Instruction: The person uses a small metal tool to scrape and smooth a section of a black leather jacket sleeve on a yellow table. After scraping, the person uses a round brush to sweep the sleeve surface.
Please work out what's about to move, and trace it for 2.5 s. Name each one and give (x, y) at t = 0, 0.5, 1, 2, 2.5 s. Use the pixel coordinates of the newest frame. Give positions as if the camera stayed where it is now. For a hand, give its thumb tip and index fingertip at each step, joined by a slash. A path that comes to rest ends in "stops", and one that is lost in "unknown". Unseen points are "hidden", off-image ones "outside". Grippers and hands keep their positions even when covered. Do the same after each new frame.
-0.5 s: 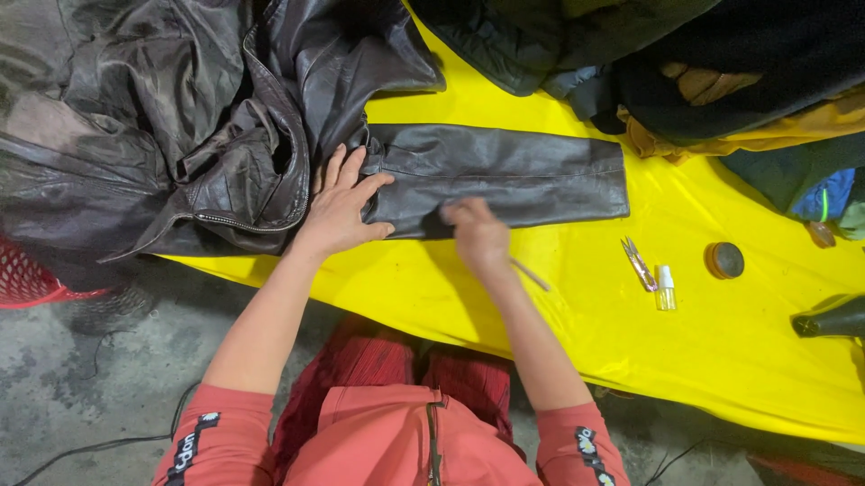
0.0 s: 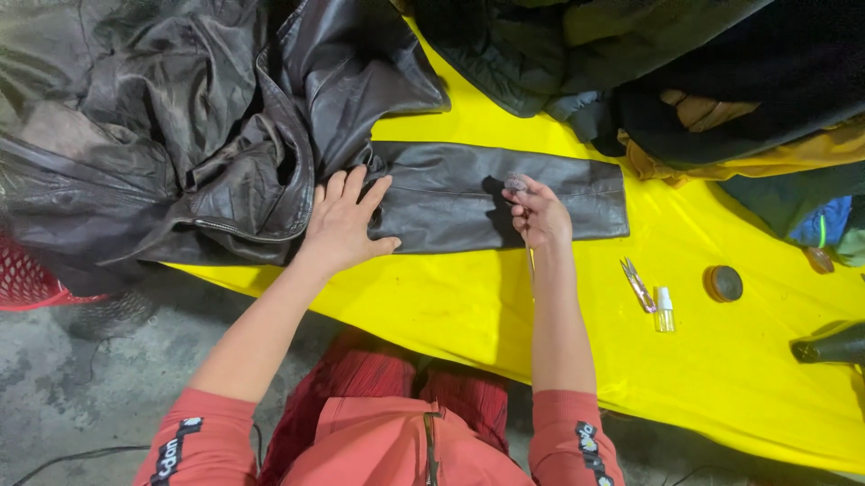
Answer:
small round polishing brush: (516, 186) (507, 188) (505, 187) (505, 187) (499, 191)
left hand: (393, 245)/(388, 182) (389, 154)/(372, 143) (382, 158)/(374, 151) (409, 143)/(410, 143) (413, 214)/(398, 148)
right hand: (519, 192)/(521, 176) (513, 195)/(515, 179) (510, 194)/(512, 178) (510, 193)/(512, 178) (499, 193)/(497, 171)

